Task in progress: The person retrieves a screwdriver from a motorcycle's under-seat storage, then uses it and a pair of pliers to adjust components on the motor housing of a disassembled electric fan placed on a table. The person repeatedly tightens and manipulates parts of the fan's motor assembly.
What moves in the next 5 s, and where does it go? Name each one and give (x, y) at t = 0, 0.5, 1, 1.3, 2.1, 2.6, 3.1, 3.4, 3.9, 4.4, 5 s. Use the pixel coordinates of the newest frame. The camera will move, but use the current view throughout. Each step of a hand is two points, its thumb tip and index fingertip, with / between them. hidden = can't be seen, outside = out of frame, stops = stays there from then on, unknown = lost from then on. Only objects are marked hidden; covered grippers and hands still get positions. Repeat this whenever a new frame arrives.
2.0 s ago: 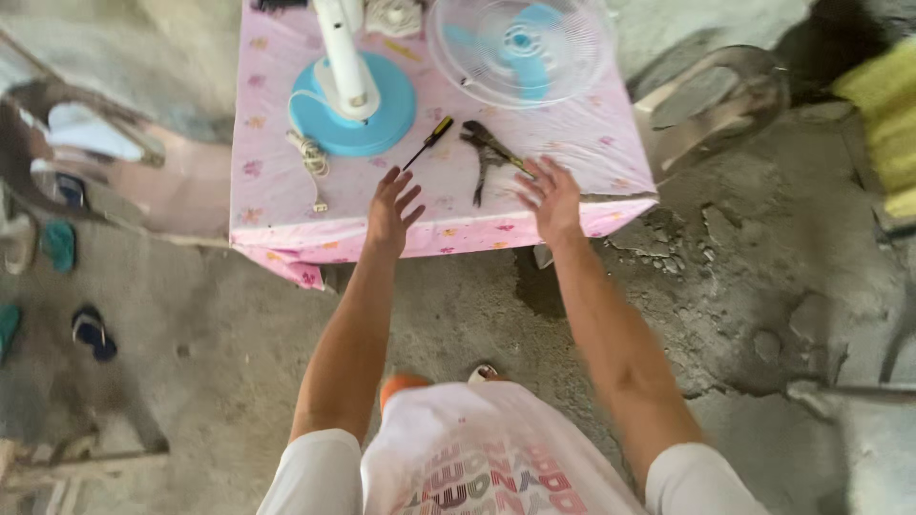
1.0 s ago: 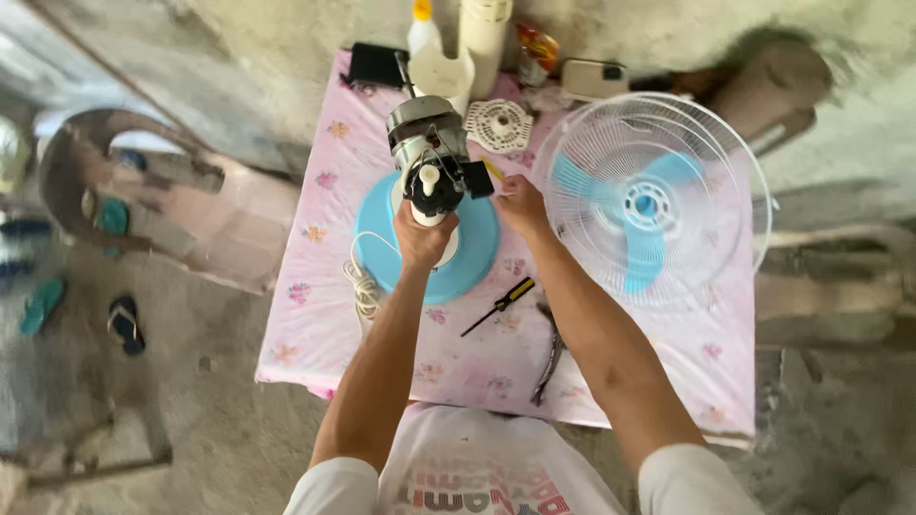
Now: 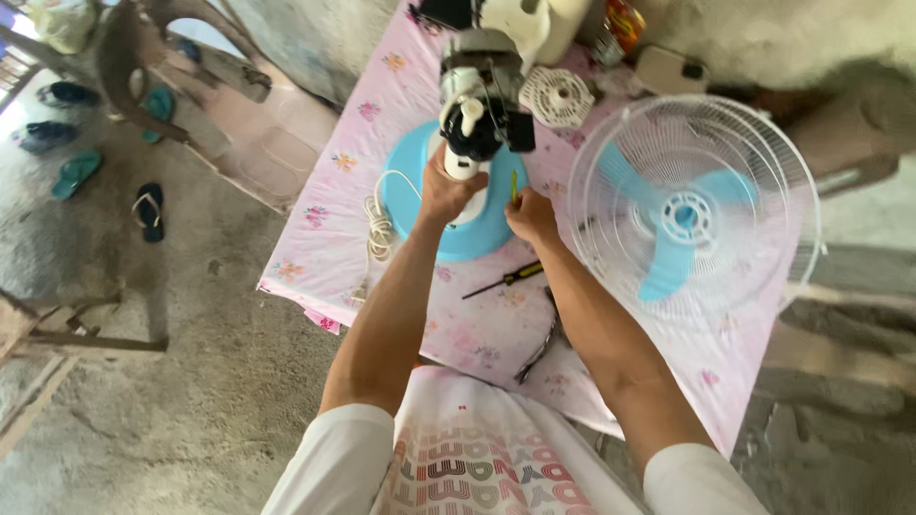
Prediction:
white fan stand with blue base and exposed motor: (464, 160) (463, 164) (459, 164) (458, 162) (461, 168) (458, 173) (458, 173) (458, 173) (429, 181) (414, 180) (421, 184)
slim yellow stick tool: (514, 186) (518, 235) (523, 239) (520, 247) (514, 268) (489, 240) (455, 202) (373, 113) (410, 69) (399, 80) (406, 82)
small olive-green strip: (582, 225) (582, 225) hidden hidden (527, 241) (511, 209) (555, 174) (542, 61) (495, 42) (487, 59) (505, 82)
left hand: (486, 177)/(472, 146) (484, 181)/(476, 148) (482, 184)/(476, 147) (483, 183)/(475, 151) (484, 190)/(475, 150) (490, 204)/(484, 216) (456, 223)/(457, 224) (419, 136)/(412, 138) (451, 77)/(450, 48) (438, 86)/(438, 58) (443, 80)/(444, 50)
right hand: (508, 205)/(517, 205) (533, 244)/(548, 226) (528, 236)/(554, 217) (518, 230)/(541, 212) (519, 246)/(540, 234) (498, 210)/(507, 200) (569, 171)/(585, 154) (574, 68)/(576, 63) (534, 35)/(539, 34) (511, 40)/(520, 32) (553, 60)/(558, 57)

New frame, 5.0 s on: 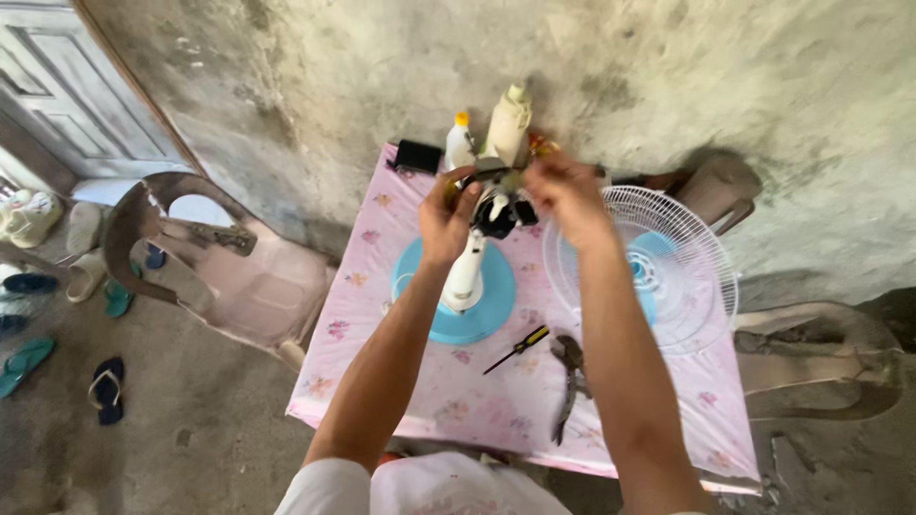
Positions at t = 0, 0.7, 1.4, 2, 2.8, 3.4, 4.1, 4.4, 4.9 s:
slim yellow stick tool: (449, 189) (448, 191) (445, 192) (445, 198) (423, 196) (454, 239) (438, 235) (418, 235) (449, 237)
small olive-green strip: (512, 180) (516, 194) (515, 213) (504, 226) (508, 245) (480, 235) (484, 246) (474, 243) (492, 266)
left hand: (479, 181)/(475, 166) (471, 186)/(469, 169) (470, 184)/(467, 168) (468, 191)/(467, 172) (457, 209)/(451, 181) (485, 252)/(471, 229) (461, 263)/(456, 236) (437, 235)/(437, 251) (481, 250)/(466, 235)
right hand: (540, 163)/(542, 162) (528, 192)/(525, 189) (529, 219)/(532, 219) (512, 239)/(513, 242) (516, 248)/(517, 246) (488, 251)/(486, 249) (494, 258)/(495, 257) (488, 259)/(487, 257) (502, 273)/(499, 277)

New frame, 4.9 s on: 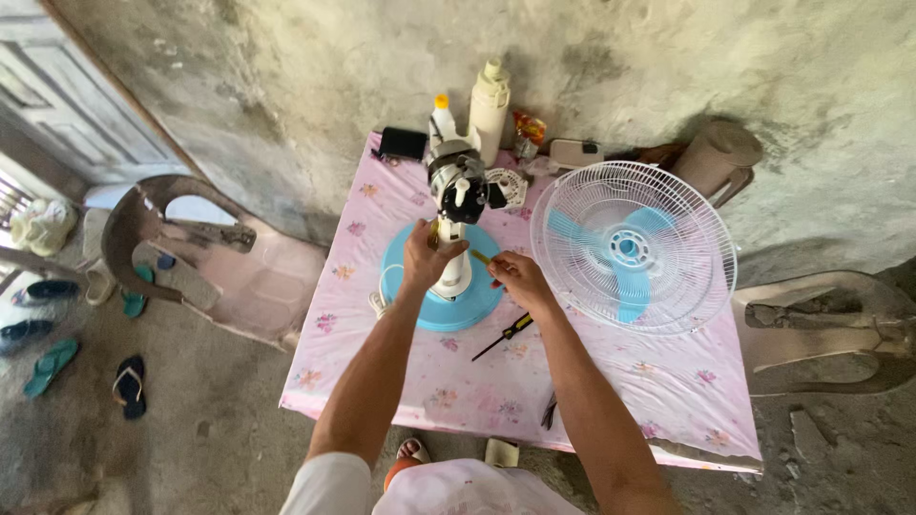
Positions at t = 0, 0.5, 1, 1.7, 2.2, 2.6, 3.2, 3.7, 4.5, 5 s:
white fan stand with blue base and exposed motor: (451, 237) (459, 229) (459, 230) (462, 226) (467, 224) (467, 225) (467, 230) (470, 234) (450, 228) (444, 226)
slim yellow stick tool: (432, 232) (454, 226) (457, 223) (464, 222) (461, 221) (460, 225) (458, 231) (391, 188) (411, 160) (406, 155)
small olive-green strip: (481, 257) (469, 224) (471, 186) (482, 199) (494, 207) (491, 216) (503, 188) (491, 166) (433, 181) (453, 212)
left hand: (466, 243)/(451, 228) (470, 223)/(453, 218) (469, 230)/(458, 212) (466, 233)/(456, 209) (478, 233)/(456, 208) (477, 235)/(456, 210) (477, 241)/(456, 216) (404, 176)/(421, 176) (438, 159)/(438, 159) (441, 158)/(441, 157)
right hand: (491, 264)/(489, 269) (481, 238)/(476, 234) (468, 207)/(467, 215) (478, 215)/(469, 217) (496, 220)/(484, 235) (489, 226)/(482, 233) (512, 205)/(505, 224) (501, 183)/(492, 205) (438, 201)/(440, 215) (458, 217)/(456, 224)

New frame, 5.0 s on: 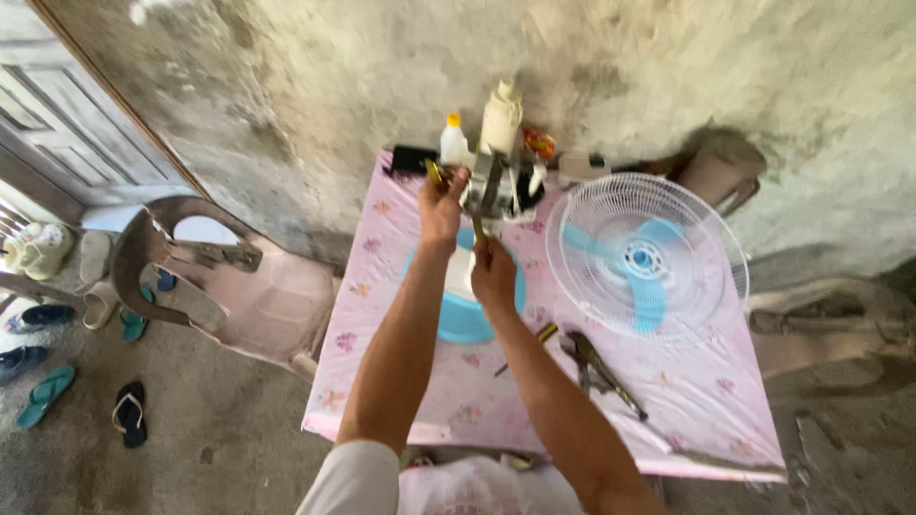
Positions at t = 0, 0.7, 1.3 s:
small olive-green strip: (478, 226) (488, 209) (486, 234)
right hand: (483, 231)/(481, 238) (497, 217)/(491, 221) (486, 240)/(485, 247)

